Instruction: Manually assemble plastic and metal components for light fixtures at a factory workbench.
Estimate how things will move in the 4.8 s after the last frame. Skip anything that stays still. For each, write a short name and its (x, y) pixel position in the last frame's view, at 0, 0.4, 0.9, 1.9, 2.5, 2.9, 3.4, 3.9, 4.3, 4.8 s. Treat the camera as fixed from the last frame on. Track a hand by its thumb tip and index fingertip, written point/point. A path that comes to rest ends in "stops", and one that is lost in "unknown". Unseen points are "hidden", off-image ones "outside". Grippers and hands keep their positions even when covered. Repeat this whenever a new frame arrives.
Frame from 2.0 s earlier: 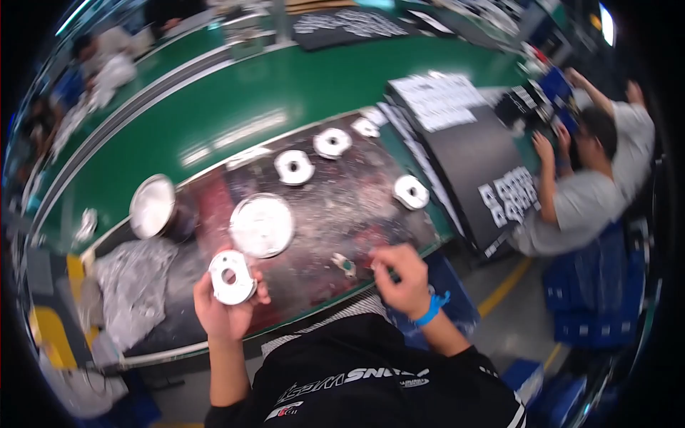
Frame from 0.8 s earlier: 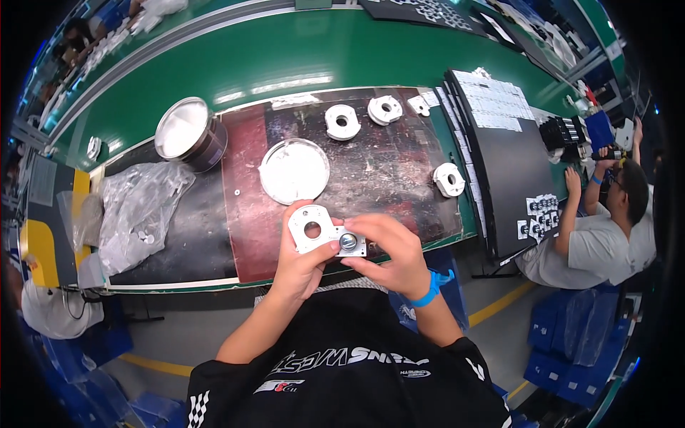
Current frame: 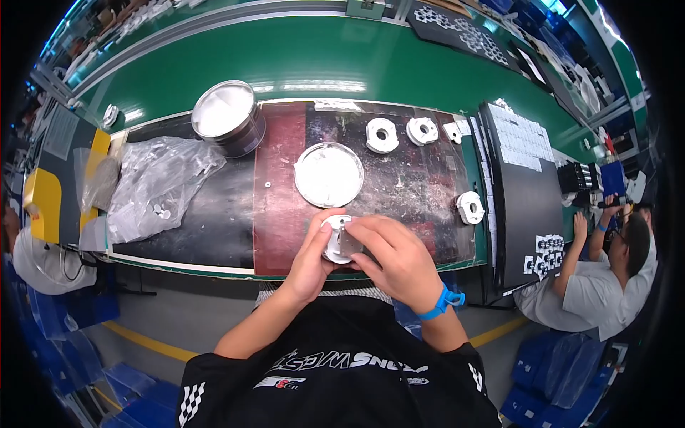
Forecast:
white round plastic housing: (338, 240) (337, 242) (333, 244) (308, 242) (292, 250) (288, 250) (272, 249) (236, 292) (218, 299) (223, 274)
square metal plate with lens: (348, 240) (340, 241) (335, 243) (311, 240) (293, 250) (289, 251) (273, 250) (237, 294) (219, 300) (223, 275)
small white plastic pin: hidden hidden hidden hidden hidden hidden hidden hidden (168, 203) (308, 231)
left hand: (324, 222)/(341, 212) (324, 228)/(343, 218) (317, 228)/(339, 221) (290, 229)/(316, 222) (283, 247)/(298, 229) (281, 245)/(295, 229) (271, 249)/(278, 228) (236, 293)/(236, 272) (217, 298)/(218, 283) (221, 272)/(223, 256)
right hand: (361, 257)/(357, 230) (354, 260)/(344, 241) (347, 263)/(337, 243) (329, 262)/(310, 239) (312, 286)/(289, 268) (328, 266)/(311, 246) (315, 248)/(302, 230) (186, 200)/(170, 199) (172, 207)/(166, 200) (308, 233)/(311, 224)

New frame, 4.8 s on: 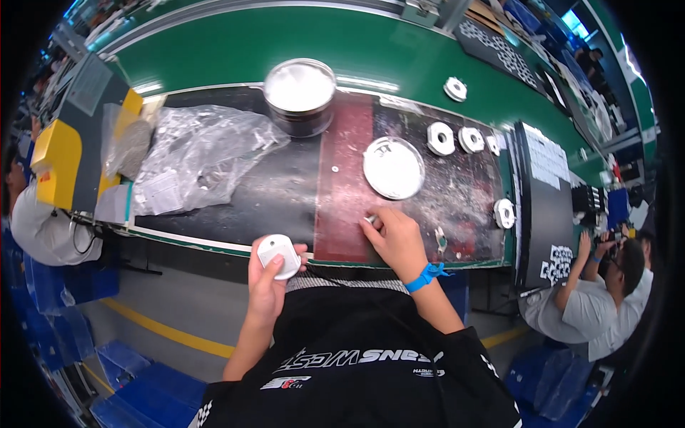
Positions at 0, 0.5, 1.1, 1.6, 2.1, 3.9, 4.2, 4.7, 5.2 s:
white round plastic housing: (278, 257) (310, 246) (329, 240) (329, 243) (330, 243) (400, 237) (398, 240) (401, 207) (426, 73)
square metal plate with lens: (278, 258) (307, 249) (324, 244) (325, 247) (326, 247) (397, 238) (395, 241) (385, 207) hidden
small white plastic pin: (369, 219) (362, 217) (402, 181) (399, 181) (399, 179) (413, 208) (414, 218) hidden hidden
left hand: (279, 255)/(278, 238) (313, 248)/(309, 229) (332, 244)/(326, 224) (332, 246)/(326, 226) (334, 245)/(328, 225) (407, 238)/(397, 217) (404, 240)/(396, 220) (391, 201)/(385, 186) (402, 80)/(386, 74)
right hand: (370, 222)/(373, 213) (375, 226)/(371, 216) (411, 187)/(415, 181) (407, 184)/(410, 179) (408, 183)/(407, 165) (415, 215)/(416, 200) (415, 223)/(419, 210) (435, 223)/(432, 208) (428, 247)/(425, 242)

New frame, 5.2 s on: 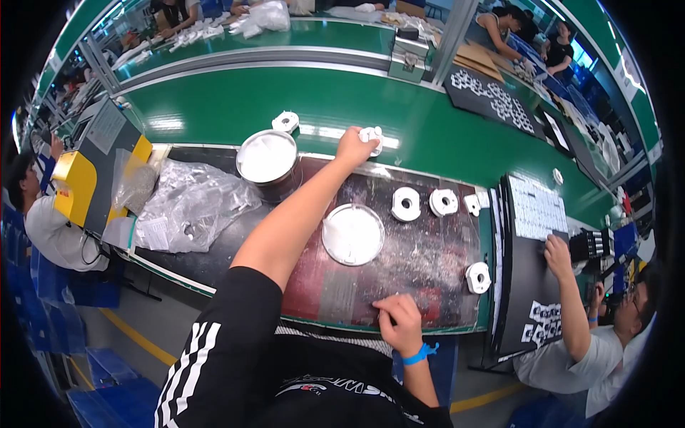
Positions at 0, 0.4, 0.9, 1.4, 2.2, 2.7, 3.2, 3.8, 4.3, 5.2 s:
white round plastic housing: (370, 141) (359, 133) stops
white round plastic housing: (285, 122) (285, 122) (267, 120) (324, 150) (372, 301) (353, 292) (346, 289) (356, 294) stops
square metal plate with lens: hidden hidden hidden hidden (514, 319) (379, 310) (373, 299) (370, 298) (367, 297) (358, 297)
left hand: (379, 142)/(367, 136) (354, 111)/(340, 95) (270, 131)/(253, 120) (311, 156)/(307, 135) (369, 298)/(372, 268) (369, 306)/(357, 264) (358, 293)/(352, 272) (345, 277)/(359, 269) (344, 274)/(364, 273) (344, 280)/(365, 278)
right hand: (386, 311)/(381, 305) (386, 318)/(381, 311) (385, 318)/(381, 311) (383, 313)/(381, 308) (508, 325)/(518, 322) (376, 319)/(386, 301) (366, 315)/(387, 285) (374, 312)/(384, 290) (370, 312)/(375, 293) (365, 315)/(364, 301)

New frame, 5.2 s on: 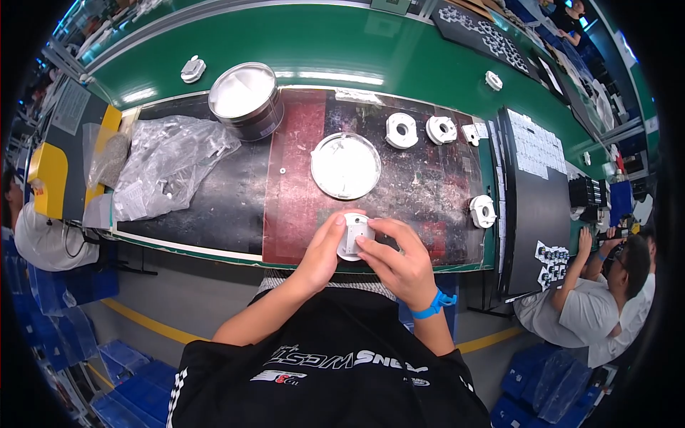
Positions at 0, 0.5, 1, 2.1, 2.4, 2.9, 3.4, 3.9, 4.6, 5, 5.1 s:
white round plastic housing: (353, 236) (351, 237) (346, 238) (350, 239) (326, 240) (238, 269) (218, 282) (213, 273) (240, 251) (261, 248) (266, 248)
square metal plate with lens: (356, 236) (353, 237) (349, 238) (351, 240) (327, 241) (239, 270) (218, 283) (213, 274) (240, 252) (261, 250) (266, 251)
small white plastic pin: hidden hidden hidden hidden hidden hidden hidden hidden (338, 232) (349, 217) (350, 198)
left hand: (339, 218)/(362, 214) (335, 216)/(358, 218) (333, 222)/(351, 217) (351, 238)/(358, 219) (332, 240)/(333, 219) (238, 267)/(241, 251) (216, 280)/(217, 265) (210, 272)/(211, 260) (240, 249)/(239, 231) (263, 247)/(261, 230) (269, 247)/(266, 229)
right hand: (366, 256)/(364, 240) (362, 255)/(361, 241) (355, 257)/(353, 243) (362, 261)/(369, 225) (369, 246)/(373, 219) (215, 194)/(208, 186) (175, 179)/(162, 175) (192, 185)/(173, 179) (347, 236)/(350, 232) (361, 222)/(361, 218) (362, 206)/(361, 201)

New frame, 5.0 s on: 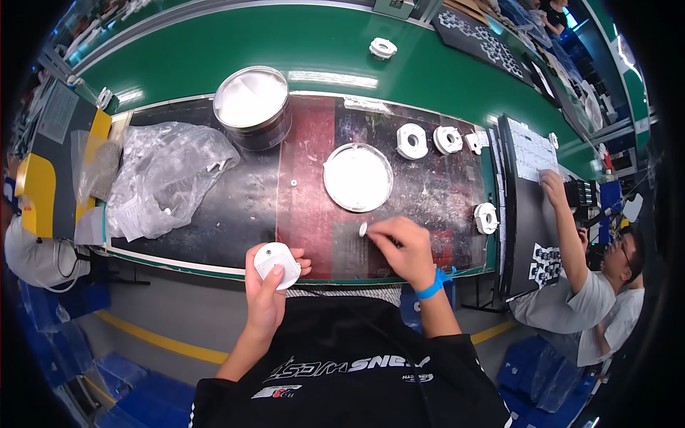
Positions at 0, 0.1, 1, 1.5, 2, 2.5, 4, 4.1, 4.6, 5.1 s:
white round plastic housing: (276, 265) (281, 266) (283, 266) (310, 260) (367, 256) (369, 257) (370, 228) (385, 190) (389, 68) (353, 52)
square metal plate with lens: (276, 267) (281, 268) (283, 268) (310, 262) (367, 257) (369, 258) (361, 221) (364, 183) hidden hidden
small white plastic pin: (364, 229) (364, 211) (360, 200) (388, 212) (386, 217) (380, 222) hidden hidden hidden hidden
left hand: (280, 265)/(274, 246) (286, 264)/(279, 245) (289, 266)/(281, 246) (317, 261)/(309, 241) (374, 251)/(371, 236) (375, 253)/(374, 235) (360, 224)/(356, 198) (360, 181)/(354, 159) (373, 73)/(361, 74) (282, 22)/(270, 11)
right hand: (376, 234)/(376, 230) (377, 218)/(376, 213) (370, 205)/(369, 199) (390, 222)/(394, 205) (390, 222)/(393, 207) (384, 225)/(388, 214) (406, 233)/(404, 219) (410, 238)/(408, 226) (409, 250)/(401, 246) (417, 255)/(410, 250)

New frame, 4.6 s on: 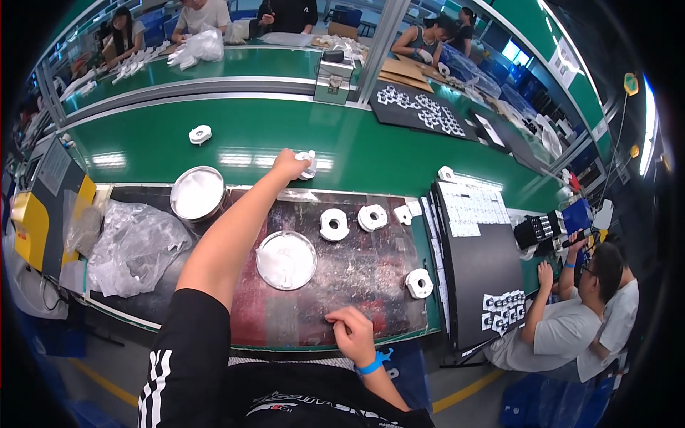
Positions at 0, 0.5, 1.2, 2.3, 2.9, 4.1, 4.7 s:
white round plastic housing: (305, 165) (270, 157) stops
white round plastic housing: (200, 134) (200, 134) (186, 114) (260, 309) (286, 313) (289, 319) (289, 319)
square metal plate with lens: hidden hidden hidden (489, 322) (315, 324) (292, 318) (327, 317)
left hand: (314, 164)/(304, 165) (239, 119)/(230, 108) (185, 127)/(174, 127) (220, 288)/(255, 281) (282, 310)/(286, 289) (274, 306)/(290, 295) (290, 324)/(285, 297)
right hand: (342, 319)/(333, 316) (352, 323)/(344, 319) (345, 325)/(338, 317) (485, 325)/(494, 324) (319, 331)/(322, 315) (300, 335)/(294, 317) (327, 337)/(334, 314)

